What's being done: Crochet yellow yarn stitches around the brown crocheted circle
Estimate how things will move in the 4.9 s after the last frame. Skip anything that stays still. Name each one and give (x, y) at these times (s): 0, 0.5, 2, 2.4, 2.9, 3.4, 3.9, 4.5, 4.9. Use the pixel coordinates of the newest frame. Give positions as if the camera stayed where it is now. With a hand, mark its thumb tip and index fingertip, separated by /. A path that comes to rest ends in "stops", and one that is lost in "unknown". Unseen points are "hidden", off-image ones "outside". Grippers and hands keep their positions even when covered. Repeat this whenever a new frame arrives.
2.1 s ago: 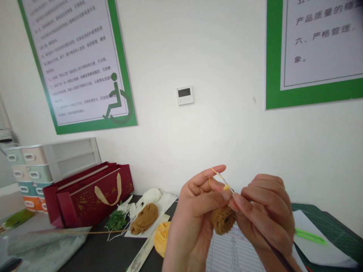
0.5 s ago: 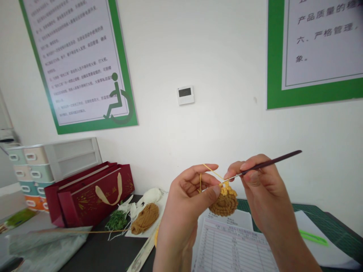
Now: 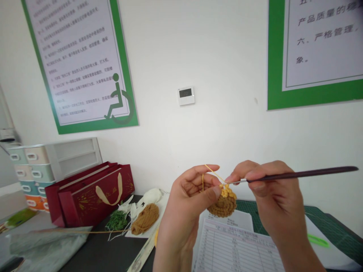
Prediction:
dark-handled crochet hook: (288, 175) (286, 205) (239, 170) (245, 173) (267, 228) (251, 174) (253, 174) (264, 168) (288, 190)
brown crocheted circle with yellow stitches: (223, 202) (225, 205) (219, 193) (220, 196) (231, 202) (222, 217) (219, 201) (214, 198) (212, 198)
left hand: (226, 186)/(219, 170) (227, 188)/(219, 168) (235, 185)/(220, 163) (224, 179)/(213, 165) (243, 196)/(227, 167) (228, 201)/(220, 170) (230, 187)/(220, 167) (225, 188)/(217, 170) (224, 186)/(216, 169)
right hand: (254, 179)/(252, 179) (239, 189)/(238, 191) (234, 163)/(232, 181) (236, 167)/(233, 183) (234, 194)/(234, 201) (249, 169)/(242, 180) (234, 175)/(232, 176) (248, 174)/(243, 174) (241, 185)/(238, 186)

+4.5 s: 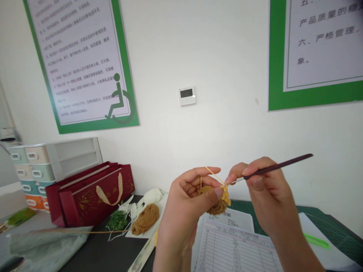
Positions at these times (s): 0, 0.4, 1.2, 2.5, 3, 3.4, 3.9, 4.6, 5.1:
dark-handled crochet hook: (268, 169) (293, 192) (291, 224) (299, 202) (245, 173) (284, 205) (253, 171) (260, 168) (290, 180)
brown crocheted circle with yellow stitches: (217, 199) (215, 199) (212, 194) (214, 190) (218, 192) (231, 207) (226, 200) (218, 197) (214, 199)
left hand: (228, 189)/(219, 171) (227, 187)/(218, 170) (225, 184)/(216, 168) (230, 178)/(208, 157) (231, 179)/(214, 160) (239, 190)/(227, 164) (238, 189)/(222, 163) (230, 187)/(215, 159) (225, 186)/(211, 162)
right hand: (251, 175)/(246, 175) (244, 186)/(242, 187) (238, 196)/(237, 202) (247, 187)/(248, 186) (235, 165)/(236, 183) (242, 191)/(245, 193) (245, 171)/(238, 180) (247, 172)/(242, 174) (249, 181)/(247, 183)

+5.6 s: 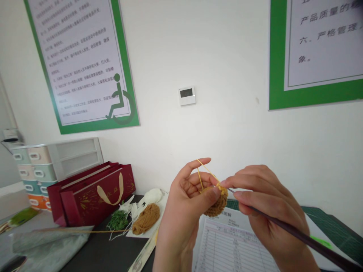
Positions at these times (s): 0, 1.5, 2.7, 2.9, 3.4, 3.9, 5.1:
dark-handled crochet hook: (289, 228) (265, 218) (235, 171) (244, 170) (248, 176) (280, 201) (249, 175)
brown crocheted circle with yellow stitches: (214, 201) (221, 202) (220, 199) (225, 198) (212, 190) (226, 214) (216, 204)
left hand: (223, 187)/(210, 161) (236, 186)/(211, 158) (231, 183)/(205, 150) (216, 170)/(202, 150) (226, 178)/(198, 150) (242, 194)/(209, 156) (232, 186)/(186, 144)
right hand: (237, 195)/(233, 201) (232, 193)/(233, 199) (233, 166)/(229, 180) (232, 168)/(229, 180) (231, 172)/(232, 179) (240, 191)/(238, 191) (228, 176)/(228, 179)

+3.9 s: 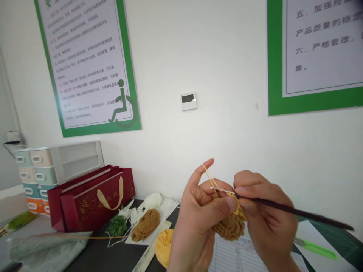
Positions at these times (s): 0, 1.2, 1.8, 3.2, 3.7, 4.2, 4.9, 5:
dark-handled crochet hook: (281, 207) (251, 181) (247, 174) (261, 174) (260, 176) (257, 175) (252, 175) (252, 174)
brown crocheted circle with yellow stitches: (229, 219) (219, 209) (231, 200) (221, 200) (221, 202) (217, 204) (216, 206) (216, 207)
left hand: (244, 199)/(212, 161) (234, 191)/(189, 150) (208, 172)/(198, 200) (243, 190)/(226, 165) (234, 186)/(221, 166) (233, 189)/(220, 169) (234, 191)/(219, 171) (235, 193)/(221, 171)
right hand: (242, 197)/(241, 196) (231, 182)/(231, 185) (241, 169)/(237, 177) (243, 173)/(240, 178) (243, 173)/(241, 176) (238, 177)/(237, 179) (241, 175)/(237, 181) (241, 174)/(237, 179)

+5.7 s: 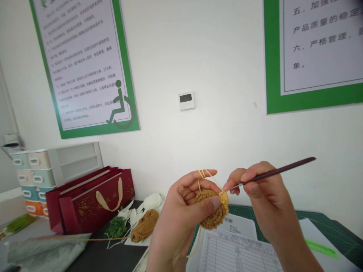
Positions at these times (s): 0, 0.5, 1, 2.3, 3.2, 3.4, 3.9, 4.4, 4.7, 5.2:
dark-handled crochet hook: (269, 174) (291, 213) (265, 233) (255, 185) (275, 201) (276, 184) (255, 184) (246, 180) (252, 175) (246, 175)
brown crocheted circle with yellow stitches: (212, 209) (212, 208) (217, 207) (208, 198) (220, 213) (217, 215) (212, 203) (213, 202) (218, 204) (218, 202)
left hand: (226, 198)/(216, 173) (226, 197)/(215, 173) (232, 200)/(216, 166) (222, 180)/(214, 165) (241, 204)/(216, 160) (234, 207)/(216, 160) (236, 193)/(217, 163) (233, 183)/(213, 163) (238, 192)/(219, 163) (228, 196)/(215, 168)
right hand: (247, 181)/(245, 182) (239, 199)/(238, 202) (231, 203)/(233, 207) (232, 177)/(234, 191) (241, 198)/(240, 201) (258, 189)/(253, 190) (233, 185)/(231, 189) (225, 182)/(223, 181) (228, 177)/(226, 178) (229, 178)/(227, 179)

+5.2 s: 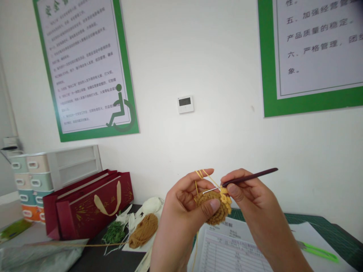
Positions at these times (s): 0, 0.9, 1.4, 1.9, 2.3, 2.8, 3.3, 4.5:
dark-handled crochet hook: (242, 179) (231, 181) (229, 180) (229, 180) (228, 179) (227, 180) (217, 175) (214, 174)
brown crocheted circle with yellow stitches: (214, 206) (208, 207) (207, 206) (207, 205) (207, 207) (207, 208) (200, 202) (198, 201)
left hand: (225, 199)/(212, 172) (212, 185)/(206, 174) (209, 184)/(203, 173) (209, 184)/(203, 173) (209, 184)/(203, 175) (206, 183)/(200, 174) (200, 181)/(194, 172) (197, 181)/(191, 172)
right hand: (226, 182)/(223, 183) (218, 190)/(219, 184) (216, 191)/(218, 182) (215, 191)/(219, 184) (215, 192)/(219, 189) (219, 190)/(232, 194) (218, 186)/(222, 191) (225, 195)/(230, 199)

